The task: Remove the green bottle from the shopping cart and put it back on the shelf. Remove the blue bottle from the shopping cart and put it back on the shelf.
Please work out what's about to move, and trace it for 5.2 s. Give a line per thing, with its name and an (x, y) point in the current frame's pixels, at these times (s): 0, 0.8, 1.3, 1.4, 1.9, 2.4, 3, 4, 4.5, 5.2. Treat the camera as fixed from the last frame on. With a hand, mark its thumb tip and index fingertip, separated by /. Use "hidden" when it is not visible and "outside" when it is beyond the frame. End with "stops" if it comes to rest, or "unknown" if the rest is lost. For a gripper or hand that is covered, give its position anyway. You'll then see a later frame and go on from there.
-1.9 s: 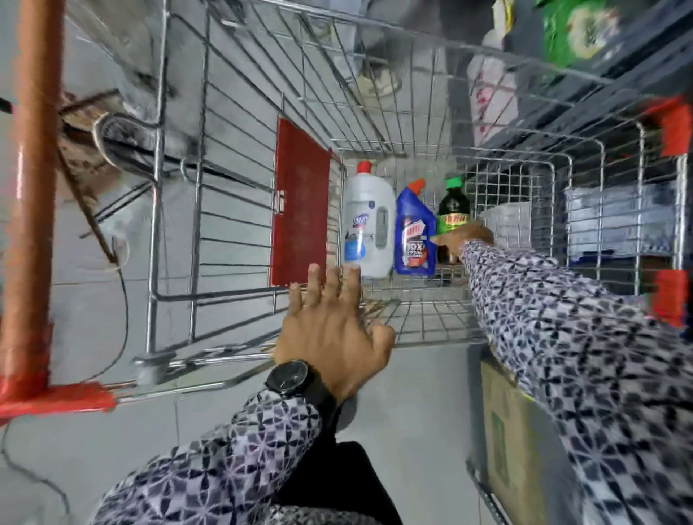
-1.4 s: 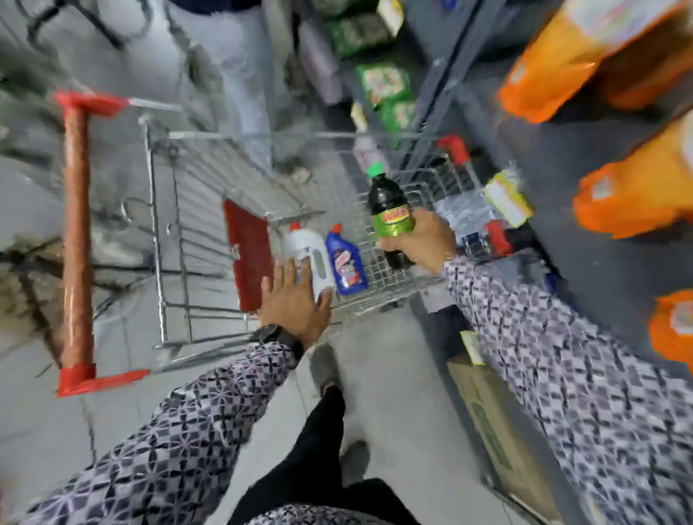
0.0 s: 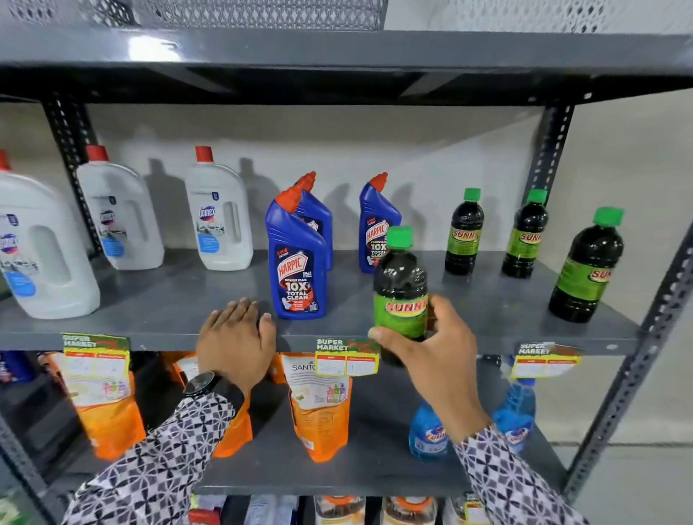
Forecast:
dark bottle with green cap and label: (401, 300) (474, 265) hidden hidden hidden hidden hidden (472, 267) stops
blue Harpic bottle: outside outside outside outside outside outside outside (379, 263) (375, 254) (375, 254)
left hand: (265, 317)/(253, 311) (269, 318)/(254, 307) outside outside outside outside outside (358, 293)/(370, 255) (352, 308)/(340, 273) outside
right hand: (374, 331)/(405, 307) (454, 297)/(500, 270) outside/(173, 504) outside outside outside outside (394, 301)/(397, 267) (395, 293)/(409, 269) outside

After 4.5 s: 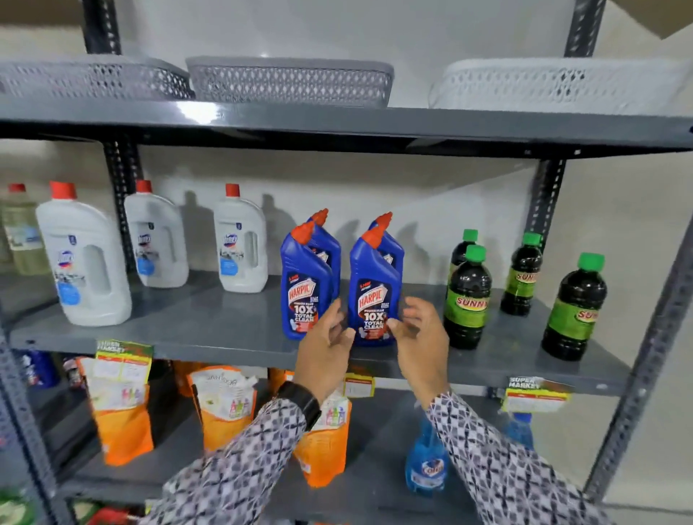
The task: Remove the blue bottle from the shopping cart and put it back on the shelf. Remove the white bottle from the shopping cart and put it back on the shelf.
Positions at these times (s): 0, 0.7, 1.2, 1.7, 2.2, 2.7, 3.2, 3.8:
white Domex bottle with red cap: outside outside outside outside (108, 493) (328, 368) (193, 285) (195, 268)
left hand: (350, 333)/(342, 300) outside outside outside (65, 512)/(95, 484) (283, 373)/(300, 349) (161, 282)/(180, 275) (169, 307)/(178, 280)
right hand: (391, 322)/(405, 300) outside outside outside (164, 483)/(165, 472) (381, 385)/(379, 353) (224, 301)/(229, 284) (204, 325)/(221, 283)

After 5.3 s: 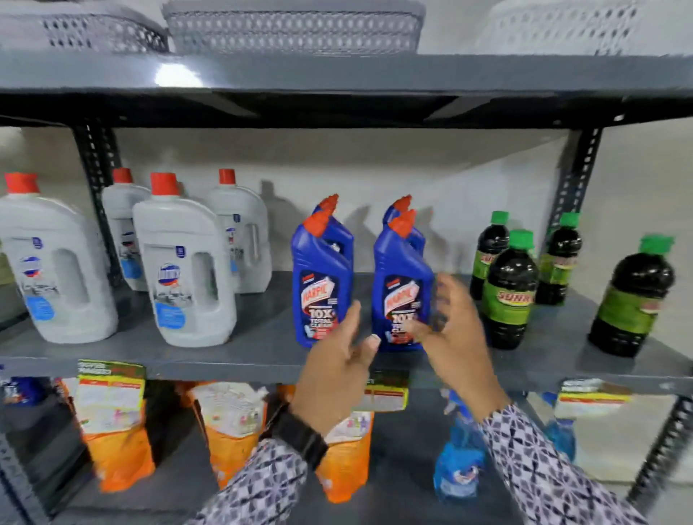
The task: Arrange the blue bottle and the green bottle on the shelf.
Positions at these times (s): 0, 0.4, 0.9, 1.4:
blue Harpic bottle: (402, 288) (416, 286) stops
left hand: (373, 339)/(358, 302) (405, 321)/(398, 297) (402, 328)/(387, 294) (516, 316)/(511, 285)
right hand: (407, 327)/(426, 280) (426, 341)/(435, 293) (465, 331)/(472, 296) (522, 338)/(524, 292)

